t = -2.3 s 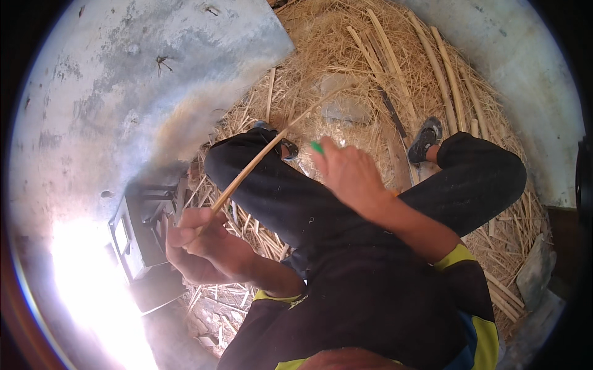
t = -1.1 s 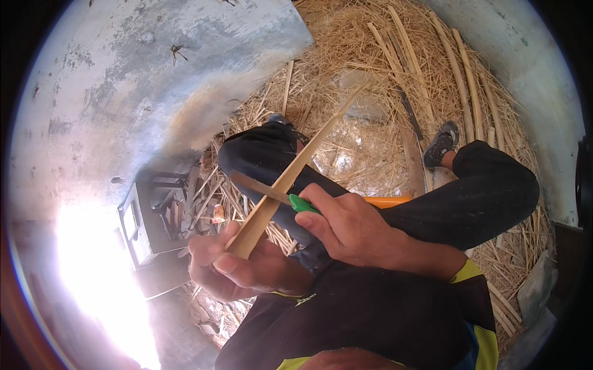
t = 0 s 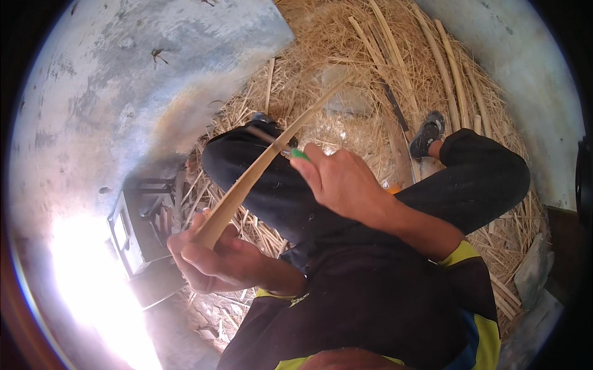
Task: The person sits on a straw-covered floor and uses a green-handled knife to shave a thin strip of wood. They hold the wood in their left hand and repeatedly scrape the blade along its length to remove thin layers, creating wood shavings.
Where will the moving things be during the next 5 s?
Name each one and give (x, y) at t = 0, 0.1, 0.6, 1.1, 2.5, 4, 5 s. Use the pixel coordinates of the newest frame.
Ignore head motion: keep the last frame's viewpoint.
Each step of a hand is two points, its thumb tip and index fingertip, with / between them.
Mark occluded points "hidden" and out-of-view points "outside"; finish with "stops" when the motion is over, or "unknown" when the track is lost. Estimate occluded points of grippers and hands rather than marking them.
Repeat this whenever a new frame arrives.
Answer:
thin wooden strip: (276, 148) (278, 147) (278, 150) (285, 147) (289, 146) (280, 181) (271, 163)
green-handled knife: (296, 154) (301, 151) (314, 137) (327, 128) (304, 158) (339, 148) (312, 146)
left hand: (175, 254)/(207, 228) (177, 255)/(205, 228) (178, 249)/(198, 222) (188, 256)/(202, 230) (193, 254)/(202, 229) (241, 264)/(241, 240) (201, 259)/(205, 232)
right hand: (301, 160)/(317, 160) (303, 160)/(320, 159) (317, 144)/(329, 146) (329, 143)/(341, 151) (309, 163)/(319, 159) (335, 160)/(344, 160) (318, 150)/(331, 152)

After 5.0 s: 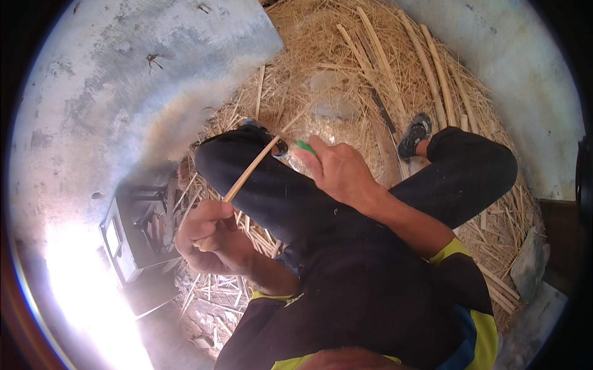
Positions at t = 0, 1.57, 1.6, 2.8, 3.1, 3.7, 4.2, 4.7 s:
thin wooden strip: (264, 153) (273, 149) (272, 146) (284, 142) (284, 140) (296, 155) (284, 154) (291, 160)
green-handled knife: (302, 144) (286, 166) (289, 161) (312, 139) (315, 127) (302, 183) (338, 145) (306, 196)
left hand: (196, 244)/(200, 221) (185, 235)/(214, 208) (184, 233)/(212, 206) (181, 236)/(196, 207) (180, 233)/(199, 207) (236, 260)/(234, 223) (233, 247)/(236, 222) (251, 269)/(237, 223)
right hand: (307, 147)/(320, 150) (286, 179)/(299, 173) (288, 174)/(301, 169) (312, 140)/(328, 144) (322, 138)/(331, 141) (297, 199)/(318, 192) (339, 155)/(347, 156) (309, 203)/(317, 201)

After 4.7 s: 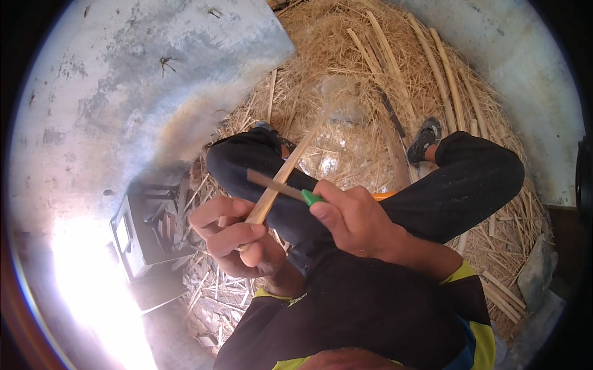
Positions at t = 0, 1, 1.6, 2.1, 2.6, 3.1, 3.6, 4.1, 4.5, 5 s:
thin wooden strip: (291, 162) (278, 154) (267, 165) (281, 161) (278, 159) (282, 157) (279, 161) (267, 161) (263, 162) (271, 160)
green-handled knife: (309, 197) (295, 200) (288, 183) (290, 209) (293, 213) (325, 201) (306, 205) (291, 203) (298, 192) (290, 207)
left hand: (249, 261)/(240, 219) (239, 216)/(228, 210) (236, 207)/(226, 203) (249, 219)/(235, 209) (252, 210)/(238, 213) (267, 200)/(248, 200) (264, 205)/(242, 204) (252, 211)/(235, 206) (246, 206)/(227, 202) (250, 214)/(232, 208)
right hand: (311, 204)/(320, 202) (301, 217)/(319, 219) (297, 192)/(316, 188) (294, 224)/(311, 230) (292, 230)/(317, 229) (330, 210)/(340, 219) (307, 220)/(326, 218) (297, 217)/(316, 225) (304, 200)/(319, 201) (296, 214)/(312, 215)

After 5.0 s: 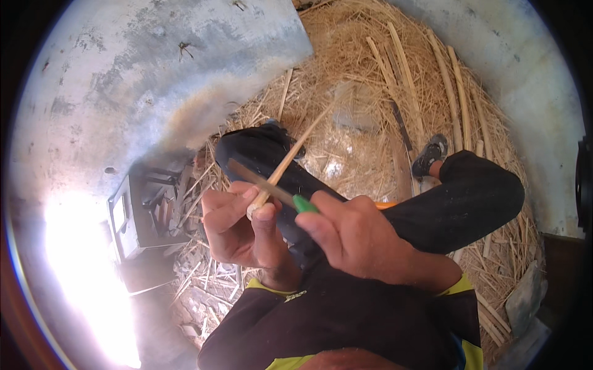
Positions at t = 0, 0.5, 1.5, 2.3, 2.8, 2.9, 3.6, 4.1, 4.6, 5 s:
thin wooden strip: (292, 154) (295, 146) (302, 142) (297, 138) (302, 138) (306, 140) (295, 141) (273, 151) (266, 151) (275, 148)
green-handled knife: (300, 203) (308, 173) (316, 173) (329, 142) (304, 184) (298, 202) (315, 150) (291, 163) (319, 157) (318, 138)
left hand: (265, 204)/(246, 196) (253, 204)/(239, 202) (262, 213)/(241, 201) (246, 212)/(226, 194) (249, 221)/(228, 197) (255, 224)/(233, 200) (241, 220)/(229, 194) (227, 210)/(221, 191) (216, 192)/(215, 176) (224, 200)/(224, 180)
right hand: (306, 210)/(320, 214) (311, 186)/(322, 194) (324, 177)/(333, 187) (320, 164)/(329, 172) (312, 189)/(326, 196) (306, 201)/(324, 205) (308, 171)/(324, 178) (291, 169)/(309, 171) (318, 166)/(333, 173) (310, 149)/(329, 160)

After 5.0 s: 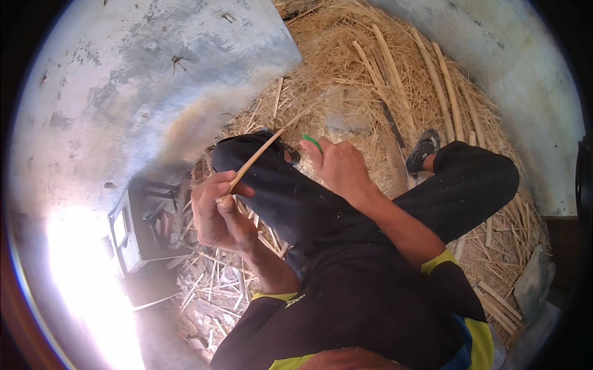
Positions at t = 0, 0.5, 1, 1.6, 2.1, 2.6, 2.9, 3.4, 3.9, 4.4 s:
thin wooden strip: (265, 146) (263, 141) (257, 146) (256, 148) (262, 148) (262, 149) (265, 149) (271, 145) (265, 142) (271, 136)
green-handled knife: (308, 139) (345, 127) (281, 158) (290, 158) (284, 172) (280, 180) (284, 171) (285, 175) (295, 143) (348, 127)
left hand: (219, 196)/(219, 179) (218, 200)/(218, 182) (210, 187)/(210, 174) (219, 193)/(221, 178) (226, 191)/(229, 177) (229, 182)/(231, 168) (232, 187)/(234, 172) (235, 185)/(234, 171) (217, 196)/(221, 175) (214, 195)/(217, 174)
right hand: (300, 149)/(320, 160) (348, 121)/(359, 140) (288, 159)/(308, 168) (294, 172)/(313, 182) (288, 181)/(308, 193) (290, 178)/(301, 179) (292, 174)/(310, 189) (296, 179)/(309, 187) (298, 149)/(316, 164) (341, 127)/(351, 139)

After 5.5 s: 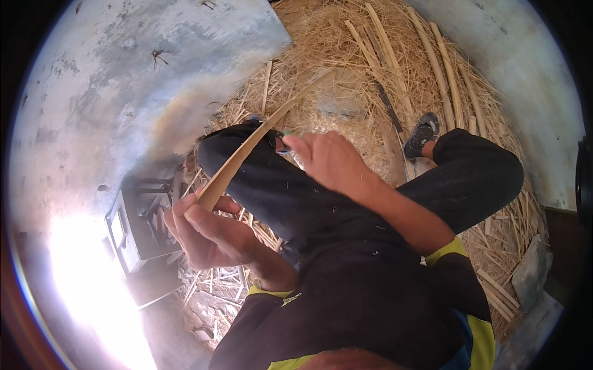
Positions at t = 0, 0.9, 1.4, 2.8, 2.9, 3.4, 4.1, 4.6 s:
thin wooden strip: (252, 142) (251, 139) (252, 145) (243, 143) (248, 141) (264, 131) (247, 133) (236, 146)
green-handled knife: (284, 135) (317, 112) (273, 153) (287, 136) (268, 148) (269, 152) (267, 146) (277, 144)
left hand: (183, 211)/(197, 190) (179, 216)/(192, 192) (185, 213)/(199, 191) (180, 218)/(194, 191) (176, 221)/(192, 191) (176, 221)/(181, 196) (175, 209)/(188, 182) (170, 209)/(186, 185)
right hand: (285, 141)/(308, 150) (311, 119)/(325, 134) (273, 164)/(295, 173) (283, 144)/(296, 159) (272, 154)/(283, 163) (273, 158)/(295, 169) (269, 152)/(291, 156) (275, 152)/(297, 151)

